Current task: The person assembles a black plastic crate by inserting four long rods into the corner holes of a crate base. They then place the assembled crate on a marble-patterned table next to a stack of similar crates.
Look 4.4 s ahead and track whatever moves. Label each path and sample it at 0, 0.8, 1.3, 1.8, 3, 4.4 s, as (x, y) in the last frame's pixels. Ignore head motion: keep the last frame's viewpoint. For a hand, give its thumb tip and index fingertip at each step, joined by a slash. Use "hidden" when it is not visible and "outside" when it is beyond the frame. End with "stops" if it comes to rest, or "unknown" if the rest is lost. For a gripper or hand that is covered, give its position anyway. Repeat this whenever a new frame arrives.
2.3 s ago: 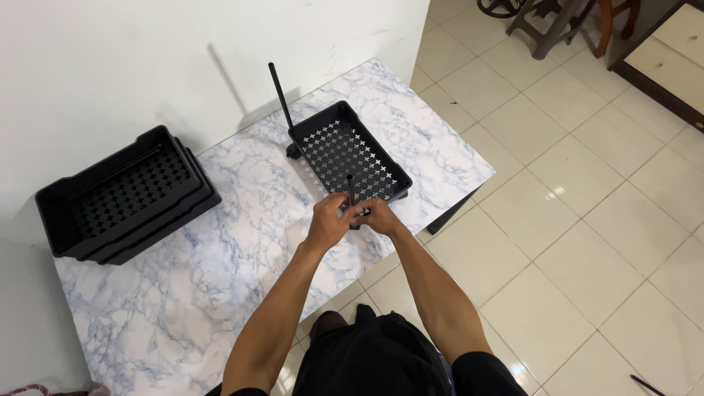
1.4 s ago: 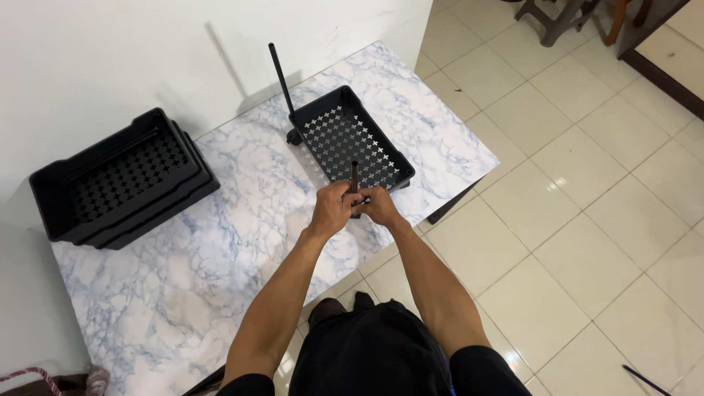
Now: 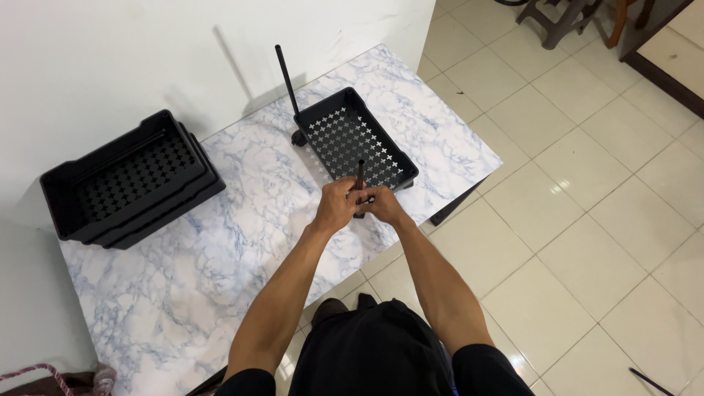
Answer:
long black rod: (360, 181) (361, 182) (361, 182) (359, 182) (356, 184) (312, 186)
left hand: (361, 191)/(362, 187) (364, 191)/(358, 181) (359, 188)/(362, 183) (357, 188)/(359, 184) (355, 192)/(360, 191) (321, 212)/(322, 203)

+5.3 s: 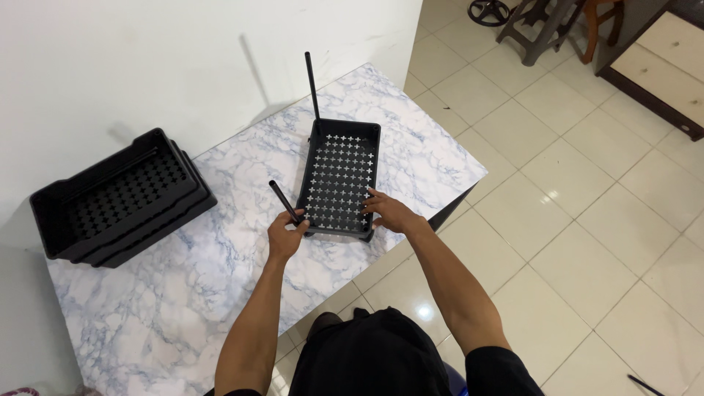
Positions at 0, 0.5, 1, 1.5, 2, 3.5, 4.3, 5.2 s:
black perforated crate base with wheels: (341, 178) (343, 180) (346, 181) (353, 185) stops
long black rod: (285, 202) (271, 182) (263, 159) (269, 146) (281, 144) stops
long black rod: hidden hidden hidden hidden hidden (134, 170) (136, 188) (248, 199)
left hand: (306, 223)/(301, 212) (310, 215)/(294, 211) (300, 208)/(280, 196) (298, 210)/(289, 199) (285, 225)/(280, 217) (111, 207)/(102, 186) (104, 225)/(108, 208) (199, 176)/(197, 170)
right hand: (376, 229)/(363, 214) (357, 234)/(357, 221) (357, 218)/(356, 209) (351, 218)/(357, 217) (314, 210)/(319, 212) (152, 206)/(154, 202) (157, 183)/(167, 168) (303, 228)/(299, 223)

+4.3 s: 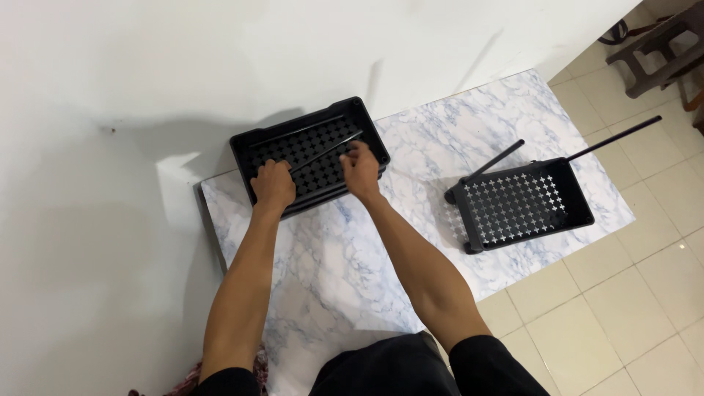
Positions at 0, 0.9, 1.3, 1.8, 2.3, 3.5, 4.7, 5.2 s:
long black rod: (319, 155) (446, 201) (486, 209) (514, 228) (522, 234) (528, 229) (523, 232) (516, 231)
left hand: (286, 186)/(288, 168) (443, 181)/(438, 173) (512, 216)/(507, 211) (519, 228)/(518, 224) (529, 236)/(527, 231) (529, 234)/(529, 227) (522, 239)/(522, 234) (516, 240)/(513, 235)
right hand: (342, 155)/(352, 142) (465, 233)/(459, 226) (486, 243)/(490, 229) (481, 245)/(482, 231) (481, 246)/(481, 234) (481, 242)/(485, 236) (475, 242)/(477, 231) (472, 239)/(475, 232)

